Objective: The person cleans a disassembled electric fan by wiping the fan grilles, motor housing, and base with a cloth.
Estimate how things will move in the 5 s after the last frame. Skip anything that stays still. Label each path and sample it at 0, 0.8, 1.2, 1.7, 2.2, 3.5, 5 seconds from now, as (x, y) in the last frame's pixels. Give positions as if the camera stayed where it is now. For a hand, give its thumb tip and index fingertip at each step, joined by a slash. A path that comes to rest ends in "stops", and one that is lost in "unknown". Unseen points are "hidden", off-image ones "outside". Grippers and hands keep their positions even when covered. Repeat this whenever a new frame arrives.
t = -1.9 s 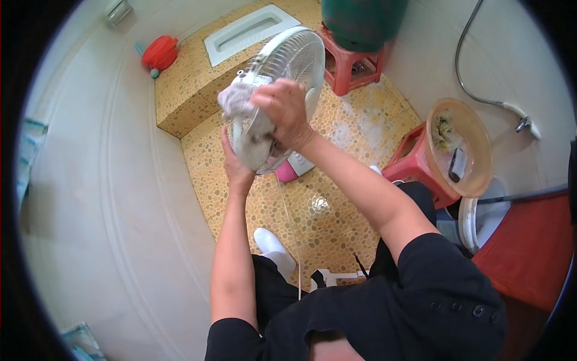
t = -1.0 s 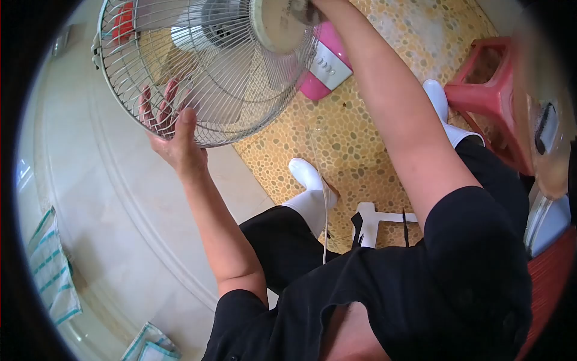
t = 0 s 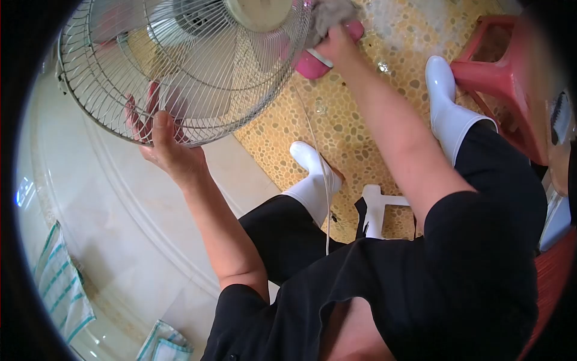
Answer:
white electric fan with pink base: (206, 50) (199, 83) (213, 99) (208, 104) (219, 46) (214, 49) (233, 43)
grey cleaning cloth: (328, 20) (228, 144) (263, 114) (246, 147) (66, 137) (137, 11) (141, 51)
left hand: (155, 110)/(135, 98) (154, 104)/(140, 96) (151, 108)/(126, 98) (147, 114)/(131, 84) (204, 84)/(227, 57) (238, 86)/(249, 49) (263, 85)/(291, 56)
right hand: (323, 12)/(308, 14) (210, 148)/(205, 145) (264, 96)/(251, 97) (241, 132)/(251, 110) unknown

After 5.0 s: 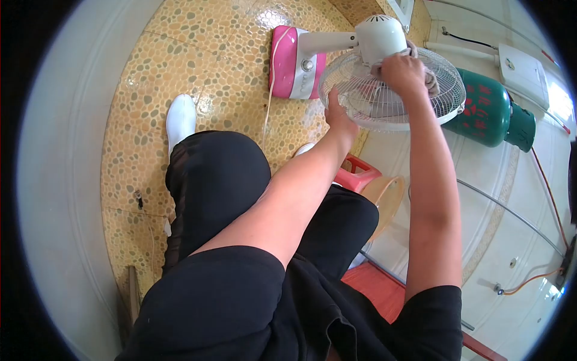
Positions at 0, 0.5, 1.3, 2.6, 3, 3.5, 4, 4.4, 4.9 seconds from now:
white electric fan with pink base: (362, 70) (373, 73) (376, 77) (433, 117) (418, 128) (415, 122) (418, 123) (418, 121) (422, 120)
grey cleaning cloth: (420, 74) (347, 111) (446, 78) (427, 158) (465, 155) (466, 118) (468, 105) (461, 126) (461, 124)
left hand: (334, 88)/(338, 95) (336, 97)/(351, 97) (337, 95)/(352, 90) (454, 112)/(465, 95) (437, 125)/(465, 95) (442, 117)/(456, 91) (437, 124)/(462, 93) (445, 116)/(465, 94) (439, 124)/(467, 95)
right hand: (391, 67)/(394, 70) (342, 118)/(348, 119) (443, 94)/(453, 91) (445, 167)/(436, 153) (478, 160)/(475, 155) (455, 123)/(466, 116) (463, 115)/(465, 110) (453, 136)/(458, 130) (456, 133)/(458, 126)

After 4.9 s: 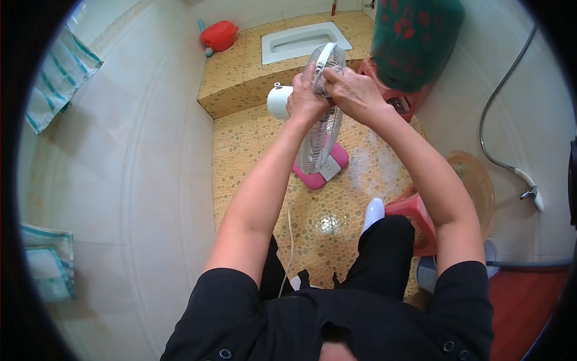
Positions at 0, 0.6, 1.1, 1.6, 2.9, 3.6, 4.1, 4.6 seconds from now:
white electric fan with pink base: (316, 122) (287, 116) (283, 124) (284, 123) (285, 126) stops
grey cleaning cloth: (325, 83) (328, 76) (315, 102) (338, 75) (330, 73) (323, 67) (339, 42) (334, 76)
left hand: (335, 102)/(311, 62) (326, 118)/(296, 81) stops
right hand: (334, 91)/(330, 84) (311, 67)/(318, 63) (310, 92)/(311, 92) (318, 61)/(324, 57) (327, 62)/(310, 61) (324, 58)/(308, 61) (329, 31)/(322, 28) (324, 64)/(314, 57)

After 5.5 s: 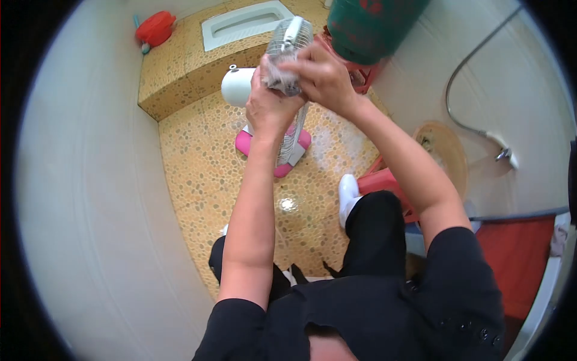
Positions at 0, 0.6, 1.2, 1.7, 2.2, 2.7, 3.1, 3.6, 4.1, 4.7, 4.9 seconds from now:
white electric fan with pink base: (279, 99) (300, 95) (298, 96) (298, 96) (305, 99) (290, 102) (292, 89) (288, 106) (290, 113) (283, 112) (260, 116)
grey cleaning cloth: (281, 76) (302, 106) (327, 79) (303, 129) (295, 97) (296, 137) (305, 99) (277, 42) (260, 130) (254, 187) (292, 180)
left hand: (303, 91)/(265, 56) (293, 74)/(255, 65) (278, 71)/(260, 75) (277, 70)/(262, 80) (272, 80)/(262, 77) (265, 75)/(242, 79) (265, 75)/(250, 75) (277, 68)/(261, 68) (288, 73)/(265, 72) (260, 61)/(246, 60) (215, 97)/(218, 94)
right hand: (296, 74)/(287, 65) (314, 101)/(312, 100) (342, 73)/(334, 72) (302, 127)/(307, 122) (291, 106)/(307, 94) (294, 134)/(295, 134) (307, 91)/(305, 90) (316, 15)/(318, 12) (305, 93)/(306, 91) (248, 175)/(251, 173) (273, 175)/(275, 177)

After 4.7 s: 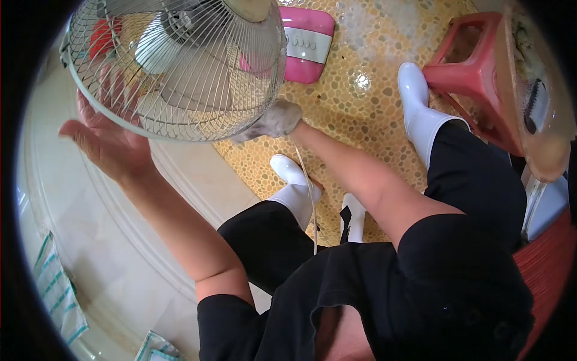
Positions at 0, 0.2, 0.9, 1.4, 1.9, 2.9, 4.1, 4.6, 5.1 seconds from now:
white electric fan with pink base: (203, 56) (213, 54) (257, 40) (212, 86) (205, 101) (201, 105) (201, 106) (283, 51) hidden
grey cleaning cloth: (272, 122) (325, 89) (355, 79) (346, 80) (329, 66) (340, 101) (354, 92) (306, 123) (299, 112)
left hand: (69, 113)/(91, 79) (140, 92)/(145, 78) (225, 43)/(215, 36) (223, 112)/(214, 104) (220, 118)/(212, 109) (214, 123)/(207, 114) (208, 143)/(205, 131) (243, 96)/(233, 85) unknown
right hand: (257, 113)/(264, 105) (297, 92)/(303, 91) (329, 82)/(335, 79) (336, 77)/(338, 79) (324, 76)/(331, 71) (309, 82)/(313, 79) (325, 84)/(330, 66) (303, 101)/(311, 87) (274, 115)/(272, 101)

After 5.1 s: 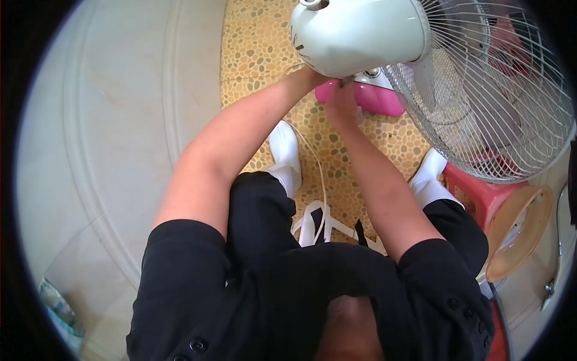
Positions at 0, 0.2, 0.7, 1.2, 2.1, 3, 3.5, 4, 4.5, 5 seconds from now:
grey cleaning cloth: (355, 110) (347, 110) (358, 114) (350, 114) (342, 117) (371, 120) (349, 115) (380, 122) (363, 119) (350, 117)
right hand: (333, 92)/(341, 80) (317, 91)/(322, 86) (366, 88)/(367, 83) (353, 93)/(350, 83) (339, 91)/(338, 82) (352, 89)/(357, 85) (357, 96)/(358, 86) (405, 111)/(406, 106) (376, 101)/(380, 94) (323, 87)/(331, 80)

